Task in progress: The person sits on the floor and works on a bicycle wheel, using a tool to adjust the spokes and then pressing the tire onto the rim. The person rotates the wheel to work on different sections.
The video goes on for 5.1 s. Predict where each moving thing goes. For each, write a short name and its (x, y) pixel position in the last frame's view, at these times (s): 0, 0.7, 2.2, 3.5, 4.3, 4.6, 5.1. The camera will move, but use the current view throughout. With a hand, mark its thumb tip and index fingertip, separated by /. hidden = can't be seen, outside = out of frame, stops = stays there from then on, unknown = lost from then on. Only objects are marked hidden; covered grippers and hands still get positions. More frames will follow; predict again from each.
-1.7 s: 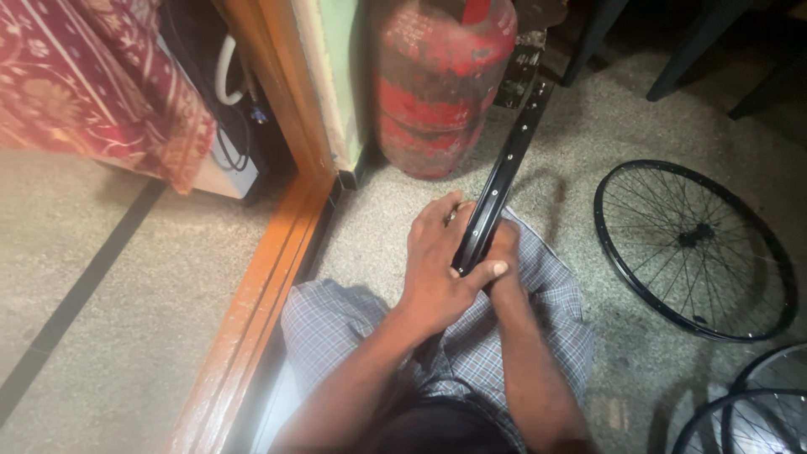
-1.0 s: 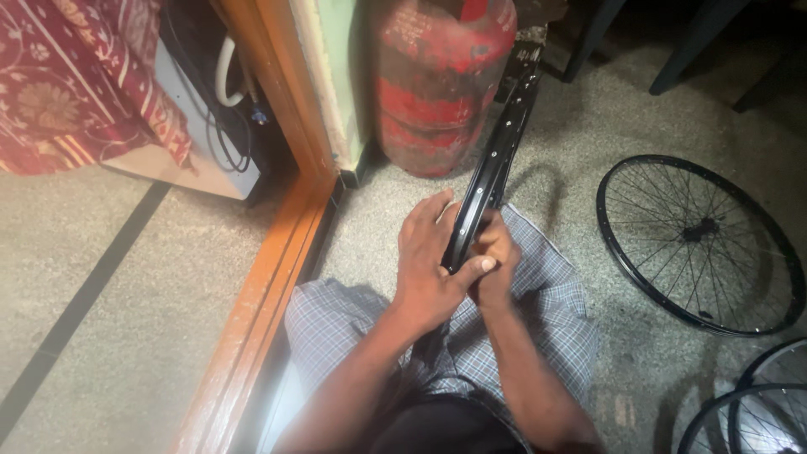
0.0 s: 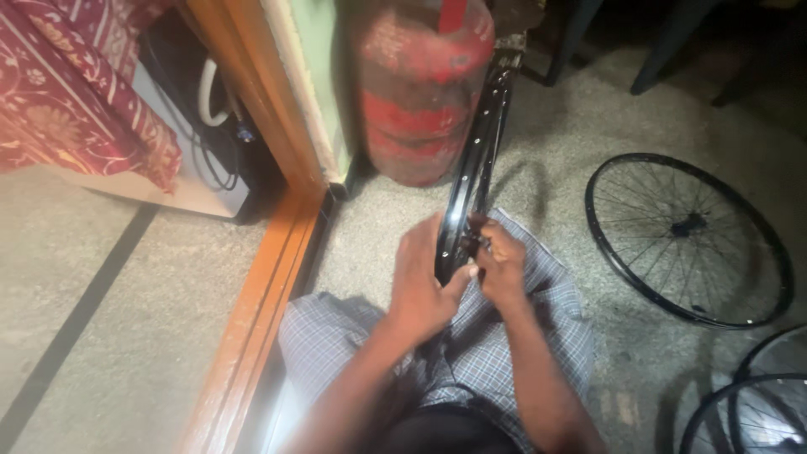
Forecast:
black spoked bicycle wheel: (472, 180) (467, 187) (485, 195) (489, 188) (483, 187) (479, 186) (484, 193)
small metal spoke wrench: (483, 242) hidden hidden hidden (470, 217) (478, 221) hidden
left hand: (474, 270)/(447, 209) (481, 274)/(448, 212) (499, 288)/(463, 221) (488, 267)/(468, 236) (471, 265)/(444, 220) (478, 262)/(447, 211) (485, 272)/(457, 216)
right hand: (471, 241)/(469, 227) (467, 251)/(466, 239) (497, 262)/(469, 237) (464, 238)/(478, 224) (466, 226)/(473, 220) (479, 232)/(487, 227) (470, 240)/(462, 229)

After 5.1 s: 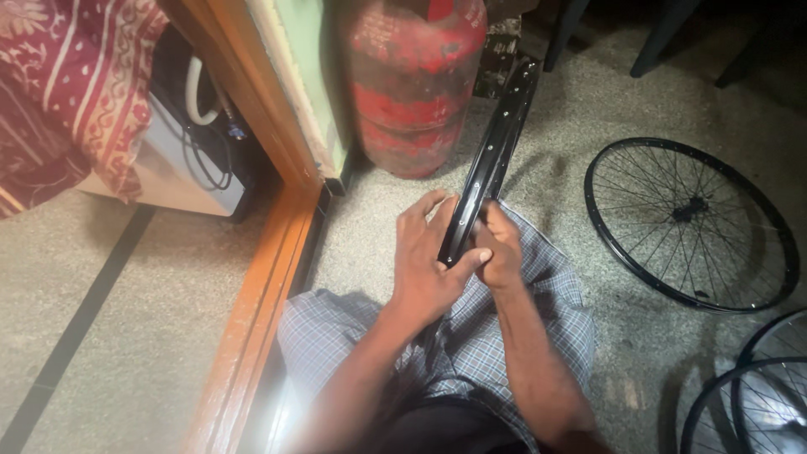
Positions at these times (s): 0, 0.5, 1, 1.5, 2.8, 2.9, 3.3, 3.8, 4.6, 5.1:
left hand: (487, 255)/(457, 197) (492, 255)/(455, 196) (504, 270)/(472, 207) (502, 271)/(469, 208) (493, 258)/(460, 193) (494, 259)/(460, 194) (494, 256)/(459, 193) (502, 256)/(460, 191) (496, 254)/(458, 190) (501, 264)/(461, 199)
right hand: (473, 224)/(464, 212) (477, 200)/(457, 202) (492, 247)/(475, 214) (484, 239)/(490, 223) (486, 223)/(481, 205) (484, 217)/(473, 206) (471, 228)/(476, 219) (488, 238)/(470, 210) (490, 226)/(481, 219) (485, 241)/(474, 211)

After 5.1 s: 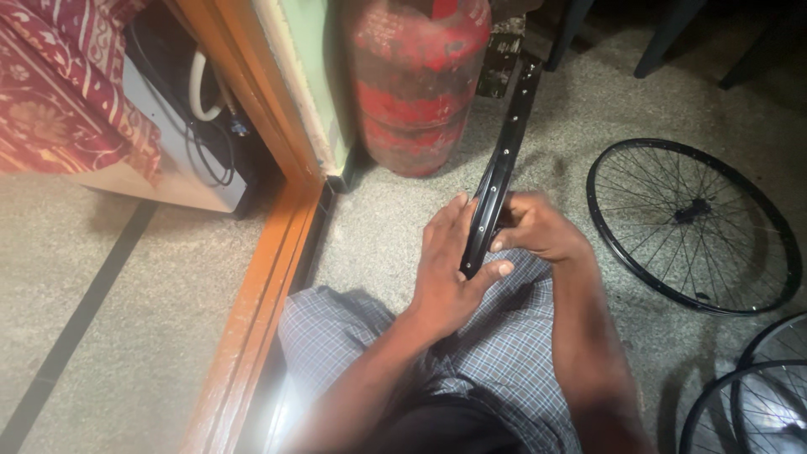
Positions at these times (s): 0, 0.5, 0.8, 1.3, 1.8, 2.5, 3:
black spoked bicycle wheel: (497, 179) (495, 187) (482, 187) (486, 175) (489, 175) (488, 184) (491, 183)
left hand: (509, 268)/(469, 203) (504, 294)/(463, 219) (488, 277)/(465, 216) (496, 261)/(467, 196) (497, 263)/(460, 194) (498, 272)/(462, 208) (502, 276)/(466, 208)
right hand: (492, 245)/(480, 216) (471, 241)/(464, 225) (477, 225)/(480, 203) (476, 232)/(472, 215) (485, 233)/(478, 229) (465, 247)/(463, 210) (468, 219)/(489, 228)

